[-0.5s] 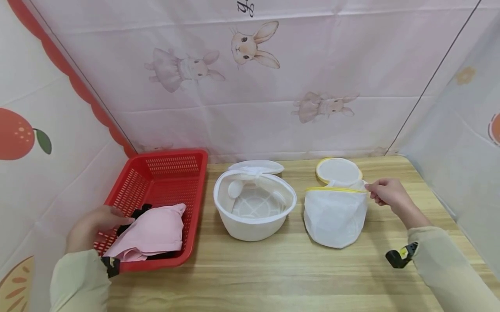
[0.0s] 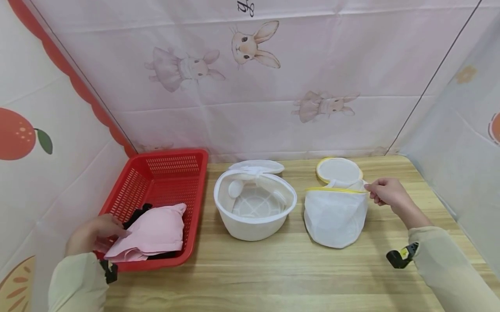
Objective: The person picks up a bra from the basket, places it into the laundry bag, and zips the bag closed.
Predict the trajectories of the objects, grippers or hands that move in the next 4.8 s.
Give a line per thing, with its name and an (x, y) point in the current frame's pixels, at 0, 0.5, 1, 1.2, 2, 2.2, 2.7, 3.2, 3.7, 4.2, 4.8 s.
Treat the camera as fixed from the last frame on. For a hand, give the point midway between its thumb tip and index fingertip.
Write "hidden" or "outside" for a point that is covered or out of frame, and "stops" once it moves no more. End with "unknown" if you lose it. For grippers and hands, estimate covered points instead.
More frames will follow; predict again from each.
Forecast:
pink bra: (153, 232) (157, 230) (165, 224) (165, 223) (167, 222) (167, 222) (169, 221) (169, 220) (168, 219) (169, 219) (173, 216)
left hand: (126, 233) (127, 229) (138, 225) (140, 221) (145, 215) (144, 214) (147, 214) (153, 211) (157, 211) stops

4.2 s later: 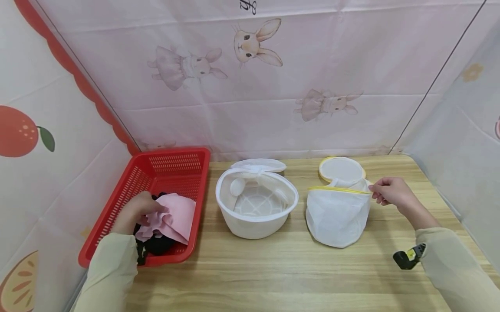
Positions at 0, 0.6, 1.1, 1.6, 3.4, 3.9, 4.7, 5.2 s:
pink bra: (171, 217) (174, 214) (175, 213) (174, 213) (178, 208) (178, 203) (196, 147) hidden
left hand: (160, 211) (158, 210) (160, 210) (162, 208) (168, 197) (165, 194) (168, 148) unknown
right hand: (366, 189) (366, 189) (366, 189) (366, 189) (360, 178) stops

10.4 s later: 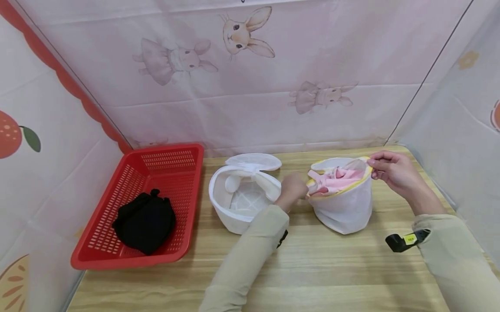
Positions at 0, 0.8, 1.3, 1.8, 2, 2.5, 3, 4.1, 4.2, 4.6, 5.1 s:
pink bra: (336, 182) (336, 182) (335, 188) (339, 195) stops
white mesh laundry bag with yellow zipper: (341, 198) (337, 198) (334, 200) (336, 199) (337, 198) (337, 198) (330, 200) stops
left hand: (300, 192) (309, 180) (310, 180) (308, 180) (309, 180) (308, 180) (298, 173) stops
right hand: (363, 161) (368, 165) (337, 193) (348, 176) (365, 163) (371, 171) (367, 191) (355, 179) (354, 178) (353, 182) unknown

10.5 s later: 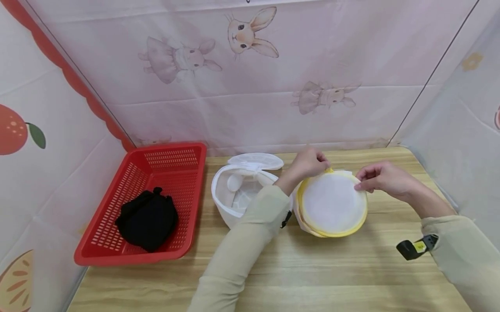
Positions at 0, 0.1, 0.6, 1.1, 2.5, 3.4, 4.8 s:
left hand: (325, 165) (325, 168) (325, 177) (321, 179) (307, 172) (297, 167) (310, 168)
right hand: (351, 187) (351, 187) (351, 189) (345, 188) (352, 177) (359, 185) (328, 176)

